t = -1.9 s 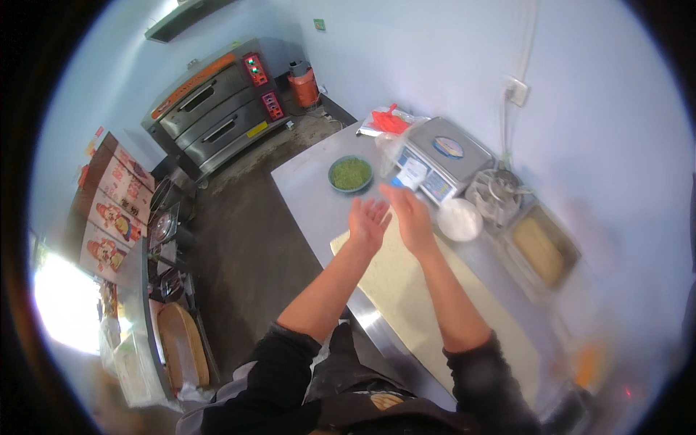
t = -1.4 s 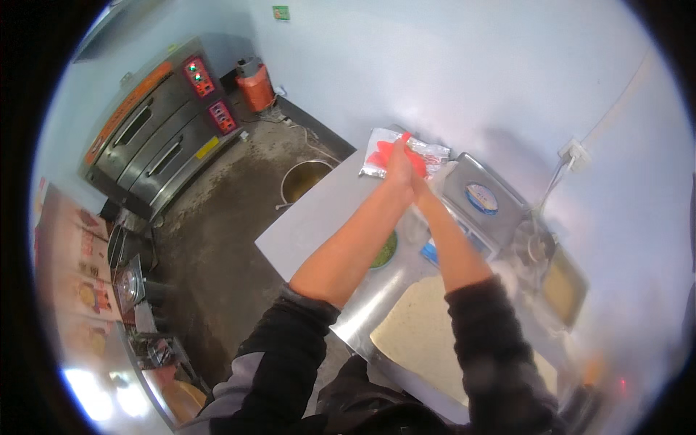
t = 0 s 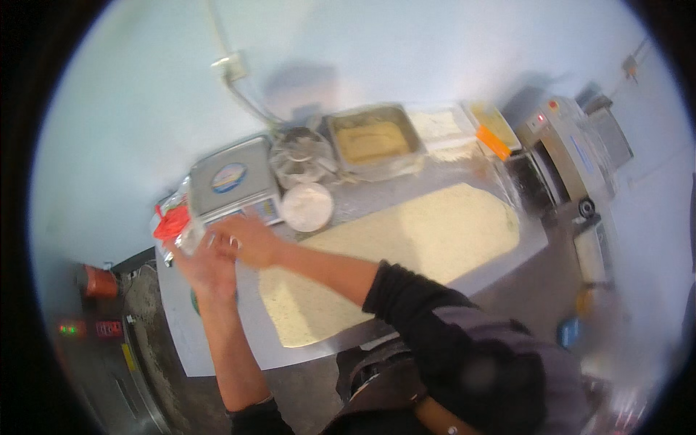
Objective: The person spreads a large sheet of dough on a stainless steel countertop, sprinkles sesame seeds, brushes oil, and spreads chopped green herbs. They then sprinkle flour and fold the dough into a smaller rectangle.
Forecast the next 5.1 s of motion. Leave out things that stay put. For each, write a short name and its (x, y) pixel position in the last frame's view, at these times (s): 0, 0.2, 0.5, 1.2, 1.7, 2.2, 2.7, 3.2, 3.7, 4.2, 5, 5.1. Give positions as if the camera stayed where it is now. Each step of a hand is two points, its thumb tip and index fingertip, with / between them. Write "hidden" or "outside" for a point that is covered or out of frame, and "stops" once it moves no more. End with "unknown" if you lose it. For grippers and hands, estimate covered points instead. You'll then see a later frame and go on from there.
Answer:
orange plastic dough scraper: (493, 142) (493, 142) (488, 136) (513, 137) (511, 154) (514, 150) (484, 174) (267, 304) (351, 255) (300, 290) (459, 205) (414, 215)
left hand: (162, 252)/(186, 219) (218, 287)/(222, 266) (328, 314)/(327, 308) (460, 203)/(458, 207) (477, 159)/(470, 157) (478, 148)/(476, 151) (464, 211)/(459, 209) (350, 321)/(328, 340) (351, 320)/(328, 341) (374, 317)/(353, 335) (378, 312)/(361, 334) (380, 312)/(362, 332)
right hand: (226, 249)/(219, 231) (424, 160)/(428, 151) (490, 152)/(492, 136) (510, 142)/(506, 141) (509, 155)/(507, 155) (518, 160)/(515, 150) (495, 179)/(488, 173) (271, 275)/(264, 288) (357, 236)/(348, 250) (300, 268)/(294, 275) (464, 192)/(451, 198) (425, 204)/(407, 206)

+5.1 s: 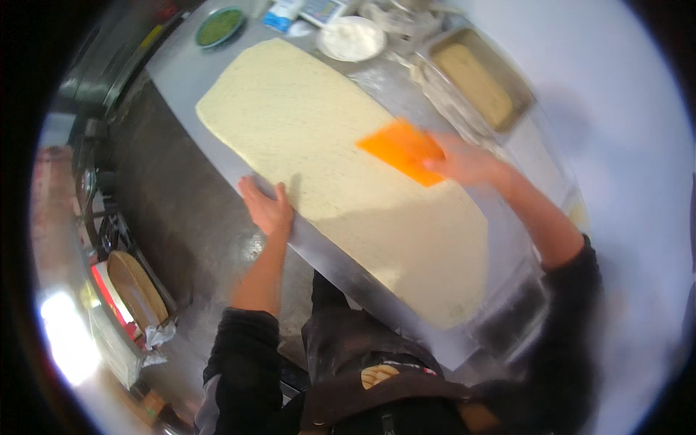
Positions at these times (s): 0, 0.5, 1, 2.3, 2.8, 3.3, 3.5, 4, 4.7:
orange plastic dough scraper: (405, 151) (240, 65) (241, 89) (368, 154) (215, 96) (295, 172) (413, 273) (461, 296) (473, 256)
left hand: (279, 186)/(247, 177) (303, 195)/(261, 181) (300, 194)/(258, 180) (280, 187)/(250, 179) (297, 191)/(264, 179) (267, 207)/(245, 198) (291, 226)/(266, 213) (358, 243)/(332, 221) (359, 244)/(343, 213)
right hand: (430, 167)/(415, 146) (263, 58)/(246, 55) (264, 77)/(245, 84) (373, 156)/(364, 144) (224, 84)/(217, 88) (317, 166)/(299, 168) (426, 278)/(409, 273) (470, 306)/(465, 296) (473, 257)/(470, 244)

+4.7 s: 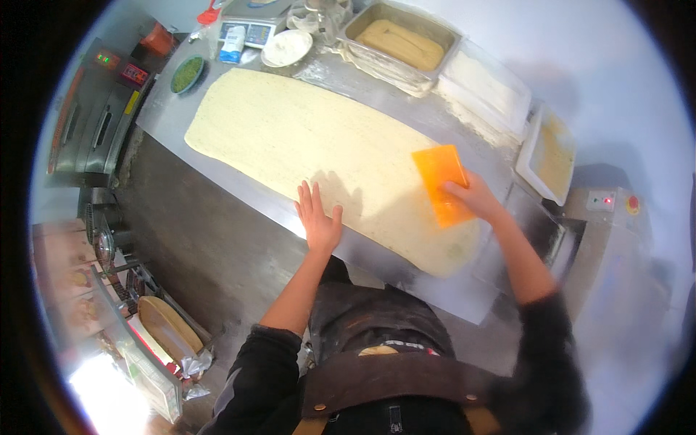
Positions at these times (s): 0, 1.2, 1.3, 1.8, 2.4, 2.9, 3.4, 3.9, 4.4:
orange plastic dough scraper: (445, 185) (417, 233) (425, 254) (440, 324) (441, 334) (447, 336) (449, 313) (447, 287) (419, 238)
left hand: (338, 208)/(315, 182) (375, 159)/(368, 116) (407, 176)/(404, 132) (471, 271)/(491, 237) (456, 267)/(471, 229) (424, 306)/(452, 281) (435, 244)/(456, 207) (406, 187)/(419, 152) (363, 200)/(366, 158)
right hand: (444, 184)/(439, 176) (414, 239)/(419, 234) (423, 258)/(427, 253) (440, 329)/(442, 325) (442, 339)/(443, 334) (445, 341)/(447, 338) (451, 320)/(453, 314) (449, 292)/(452, 286) (427, 243)/(432, 232)

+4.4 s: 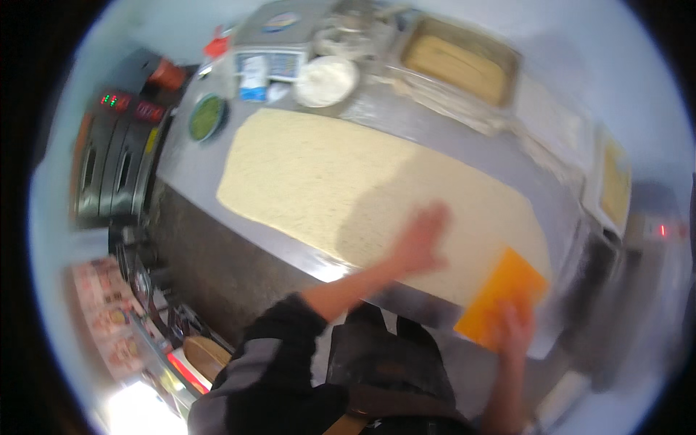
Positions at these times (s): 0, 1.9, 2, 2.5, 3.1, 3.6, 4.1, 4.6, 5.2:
orange plastic dough scraper: (501, 300) (481, 314) (475, 325) (477, 324) (484, 262) (274, 167) (237, 129) (245, 103) (247, 91)
left hand: (437, 257)/(437, 209) (445, 348)/(447, 323) (386, 303)/(367, 272) (437, 307)/(427, 257) (399, 293)/(396, 273) (264, 216)/(278, 217) (225, 131)/(235, 132) (234, 95)/(243, 92) (235, 103)/(242, 97)
right hand: (510, 306)/(513, 291) (496, 318)/(498, 300) (494, 339)/(489, 318) (484, 340)/(488, 318) (496, 264)/(491, 248) (274, 158)/(276, 150) (226, 121)/(229, 118) (243, 98)/(247, 88) (243, 86)/(249, 78)

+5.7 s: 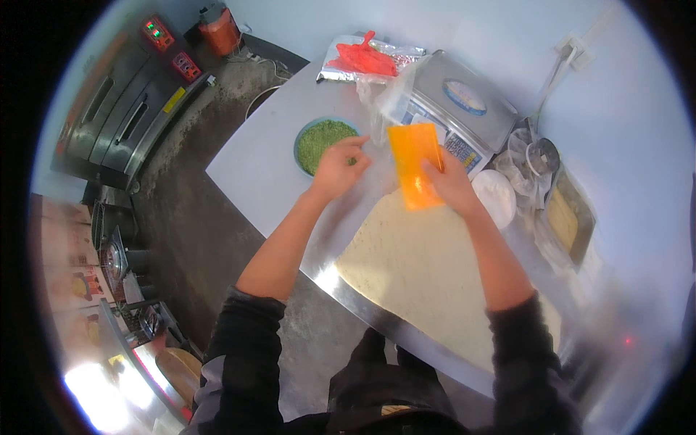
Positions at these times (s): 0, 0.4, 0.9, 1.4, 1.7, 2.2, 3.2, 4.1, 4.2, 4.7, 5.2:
orange plastic dough scraper: (418, 166) (406, 211) (405, 212) (446, 237) (408, 323) (414, 361) (488, 327) (512, 374) (543, 321) (517, 390) (522, 392)
left hand: (364, 162)/(364, 160) (339, 274)/(329, 261) (348, 388)/(343, 386) (369, 410)/(367, 409) (368, 406)/(365, 405) (365, 394)/(360, 392) (390, 413)/(385, 410) (476, 333)/(470, 315) (477, 330)/(470, 311) (493, 369)/(497, 348) (502, 357)/(510, 337)
right hand: (426, 162)/(425, 156) (419, 230)/(415, 218) (418, 229)/(418, 225) (454, 253)/(451, 243) (435, 330)/(425, 320) (437, 366)/(433, 356) (496, 339)/(494, 331) (525, 378)/(518, 369) (552, 331)/(548, 321) (525, 395)/(521, 388) (523, 400)/(522, 389)

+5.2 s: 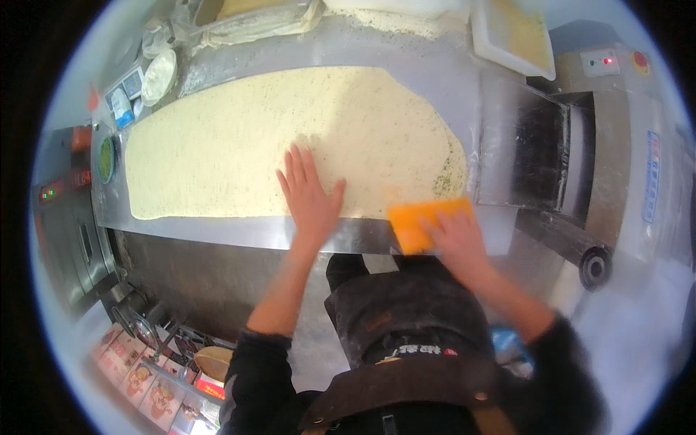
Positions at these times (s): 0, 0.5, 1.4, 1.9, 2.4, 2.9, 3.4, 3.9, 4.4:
orange plastic dough scraper: (430, 224) (450, 264) (443, 251) (408, 238) (364, 245) (394, 265) (419, 262) (433, 269) (392, 265)
left hand: (340, 184)/(306, 152) (439, 155)/(424, 105) (490, 157)/(487, 101) (203, 119)/(174, 112) (212, 184)/(177, 177) (290, 220)/(267, 177) (253, 131)/(218, 115) (429, 219)/(434, 176) (172, 199)/(153, 195)
right hand: (444, 238)/(425, 219) (461, 279)/(452, 255) (453, 266)/(450, 242) (409, 247)/(405, 233) (372, 258)/(370, 245) (396, 264)/(394, 249) (423, 277)/(424, 262) (427, 290)/(428, 278) (395, 281)/(390, 273)

